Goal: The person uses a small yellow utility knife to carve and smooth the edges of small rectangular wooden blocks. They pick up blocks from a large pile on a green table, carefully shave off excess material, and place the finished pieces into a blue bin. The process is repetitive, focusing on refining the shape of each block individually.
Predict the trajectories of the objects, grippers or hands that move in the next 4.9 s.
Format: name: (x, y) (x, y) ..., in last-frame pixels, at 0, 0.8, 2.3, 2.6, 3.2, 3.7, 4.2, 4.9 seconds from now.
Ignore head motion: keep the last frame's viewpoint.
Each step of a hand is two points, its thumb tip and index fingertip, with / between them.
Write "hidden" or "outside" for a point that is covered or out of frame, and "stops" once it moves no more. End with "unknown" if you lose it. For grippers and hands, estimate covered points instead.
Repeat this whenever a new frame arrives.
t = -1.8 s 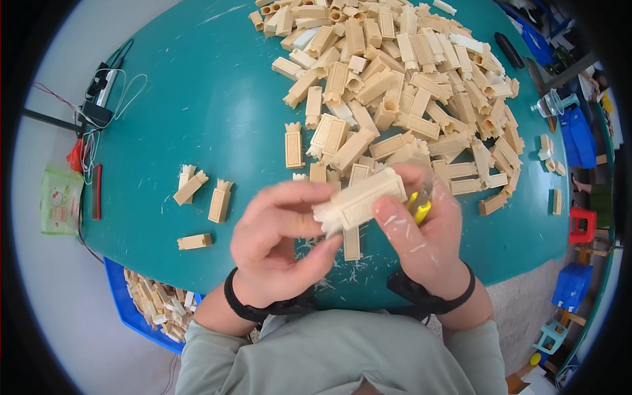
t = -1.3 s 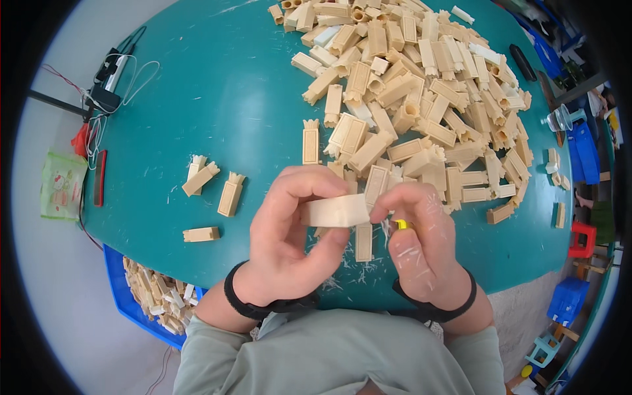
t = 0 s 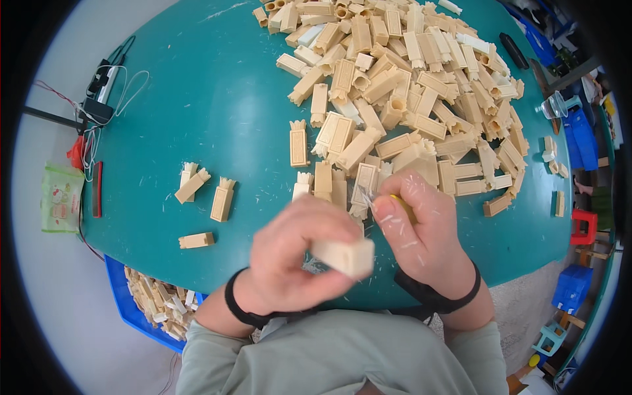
small yellow utility knife: (393, 200) (384, 235) (379, 223) (392, 194) (404, 219) (400, 225) (410, 204) (405, 211)
cream carved block: (344, 256) (326, 226) (325, 220) (331, 242) (349, 217) (341, 236) (287, 210) (233, 182)
tan carved block: (298, 143) (298, 143) (298, 143) (298, 143) (298, 143) (298, 143) (298, 143) (349, 221)
left hand: (354, 265)/(347, 233) (340, 250)/(321, 198) (328, 224)/(320, 214) (331, 235)/(321, 218) (331, 233)/(326, 164) (330, 239)/(338, 177) (258, 150)/(249, 125) (341, 241)/(347, 168)
right hand: (370, 208)/(385, 202) (356, 254)/(373, 232) (354, 232)/(370, 223) (372, 197)/(382, 198) (361, 227)/(372, 213) (361, 231)/(371, 221) (372, 202)/(387, 209) (365, 219)/(380, 211)

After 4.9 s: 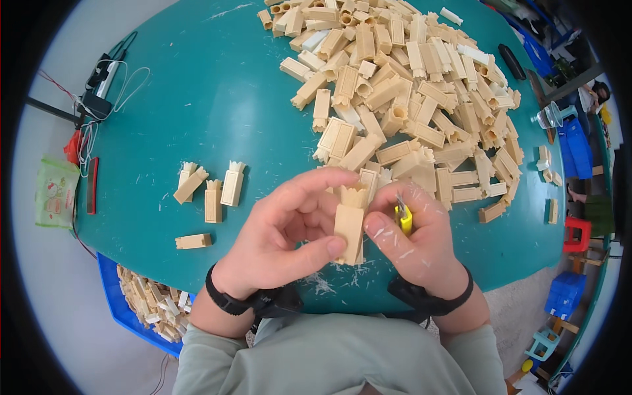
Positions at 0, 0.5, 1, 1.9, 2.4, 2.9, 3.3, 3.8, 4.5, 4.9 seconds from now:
small yellow utility knife: (403, 215) (402, 223) (411, 223) (373, 240) (374, 232) (387, 230) (416, 220) (376, 234) stops
tan carved block: (349, 225) (344, 207) (343, 203) (346, 186) (340, 184) (343, 187) (358, 200) (313, 220) (315, 228) (320, 229)
left hand: (341, 244)/(347, 172) (331, 231)/(323, 183) (320, 224)/(316, 200) (330, 241)/(320, 228) (328, 237)/(321, 228) (326, 235)/(312, 225) (337, 226)/(324, 190) (333, 243)/(312, 199) (332, 247)/(307, 216) (332, 250)/(313, 216)
right hand: (364, 223)/(378, 215) (354, 235)/(368, 208) (362, 226)/(386, 192) (344, 255)/(363, 236) (342, 244)/(366, 230) (355, 243)/(377, 222) (367, 225)/(380, 188) (356, 247)/(368, 232) (347, 248)/(369, 233) (350, 245)/(373, 227)

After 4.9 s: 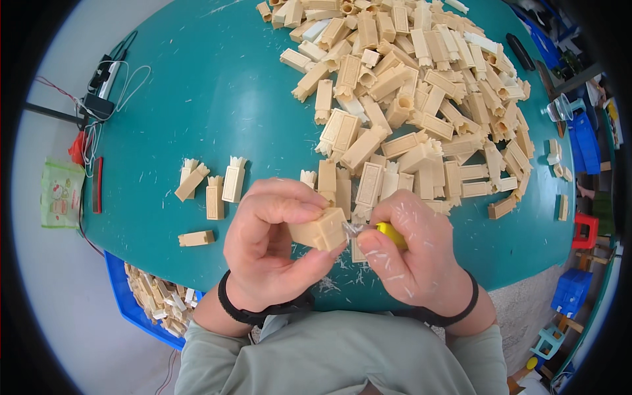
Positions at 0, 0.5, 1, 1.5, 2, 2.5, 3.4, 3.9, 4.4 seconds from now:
small yellow utility knife: (383, 229) (391, 214) (385, 234) (391, 226) (388, 221) (385, 221) (396, 183) (406, 225) (383, 229)
tan carved block: (319, 229) (317, 212) (319, 226) (325, 235) (316, 220) (328, 220) (282, 186) (260, 169) (260, 169)
tan carved block: (327, 180) (327, 180) (327, 180) (327, 180) (327, 180) (327, 180) (314, 171) (336, 218) (315, 221)
left hand: (334, 249)/(313, 214) (342, 249)/(325, 187) (341, 252)/(317, 204) (334, 262)/(319, 217) (331, 247)/(318, 198) (328, 226)/(324, 220) (308, 194)/(301, 157) (344, 247)/(342, 191) (332, 239)/(303, 201)
right hand: (353, 244)/(378, 225) (369, 227)/(383, 217) (358, 255)/(374, 230) (360, 244)/(382, 219) (367, 234)/(380, 224) (362, 223)/(380, 214) (388, 190)/(392, 187) (370, 241)/(374, 207) (356, 244)/(375, 228)

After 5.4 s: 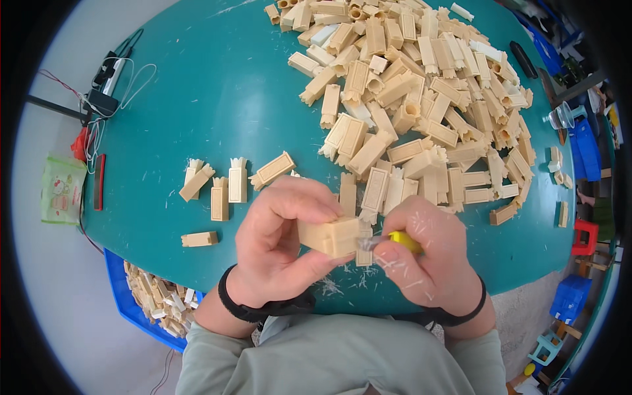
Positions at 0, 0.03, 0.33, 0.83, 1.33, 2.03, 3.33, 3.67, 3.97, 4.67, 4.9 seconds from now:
small yellow utility knife: (395, 238) (393, 239) (395, 237) (401, 211) (401, 235) (413, 203) (417, 221) (388, 241) (382, 241) (389, 229) (397, 226)
tan carved block: (329, 236) (329, 236) (331, 239) (338, 223) (337, 224) (343, 250) (358, 207) (358, 187) (359, 186) (355, 186) (325, 184)
left hand: (343, 259)/(326, 215) (343, 259)/(326, 215) (344, 260)/(328, 219) (356, 266)/(342, 195) (353, 255)/(335, 203) (347, 282)/(343, 232) (339, 234)/(333, 199) (336, 226)/(323, 214) (338, 230)/(327, 220) (337, 229)/(329, 226) (310, 203)/(296, 190)
right hand: (367, 254)/(388, 235) (366, 256)/(388, 235) (366, 252)/(389, 231) (385, 221)/(398, 217) (373, 253)/(390, 234) (390, 212)/(405, 204) (381, 240)/(396, 223) (356, 257)/(379, 239) (349, 258)/(375, 240) (354, 241)/(384, 227) (365, 238)/(386, 227)

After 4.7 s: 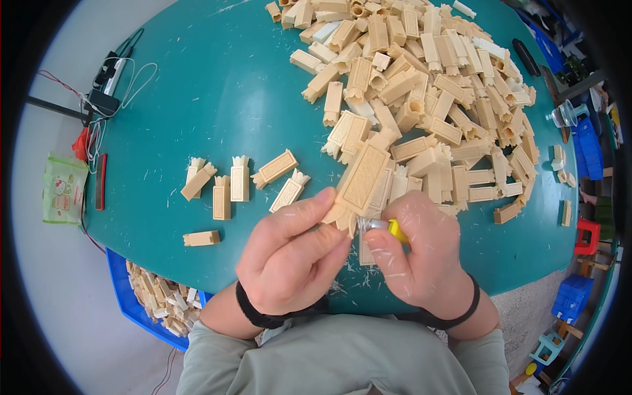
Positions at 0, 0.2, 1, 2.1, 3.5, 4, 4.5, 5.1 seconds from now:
small yellow utility knife: (393, 227) (400, 224) (410, 196) (409, 230) (398, 226) (390, 231) (391, 231) (410, 198)
tan carved block: (358, 184) (327, 182) hidden (222, 187) stops
pale beige carved block: (289, 192) (292, 188) (297, 181) (344, 211) (326, 197) (330, 224) (331, 229) (348, 224)
left hand: (340, 228)/(332, 224) (313, 201)/(298, 188) (293, 194)/(290, 175) (353, 236)/(354, 192) (338, 215)/(318, 176) (347, 229)/(312, 204) (348, 240)/(321, 211) (362, 257)/(353, 209)
right hand: (357, 239)/(387, 225) (369, 236)/(390, 225) (397, 202)/(401, 205) (370, 244)/(380, 215) (376, 242)/(382, 229) (361, 246)/(381, 234) (362, 247)/(387, 232) (396, 207)/(402, 209)

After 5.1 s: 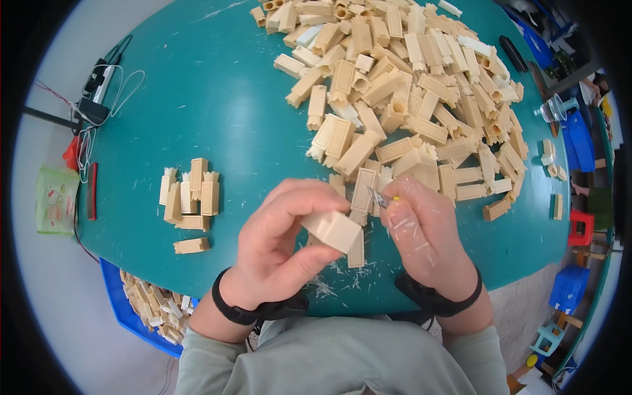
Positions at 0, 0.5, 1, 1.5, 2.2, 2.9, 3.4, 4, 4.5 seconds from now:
small yellow utility knife: (394, 200) (386, 233) (387, 228) (384, 222) (386, 209) (378, 250) (423, 210) (370, 244) (369, 238)
pale beige carved block: (332, 229) (320, 226) (326, 239) (320, 221) (313, 215) (349, 227) (337, 202) (348, 191) (342, 190)
left hand: (346, 261)/(335, 214) (339, 250)/(321, 203) (334, 260)/(330, 221) (333, 240)/(326, 199) (325, 232)/(301, 202) (336, 251)/(339, 180) (322, 231)/(300, 210) (326, 234)/(317, 229) (324, 235)/(316, 229)
right hand: (379, 210)/(386, 212) (359, 253)/(376, 236) (357, 242)/(385, 228) (365, 235)/(381, 232) (361, 228)/(378, 222) (340, 280)/(361, 247) (389, 231)/(404, 206) (340, 259)/(366, 245) (340, 253)/(367, 239)

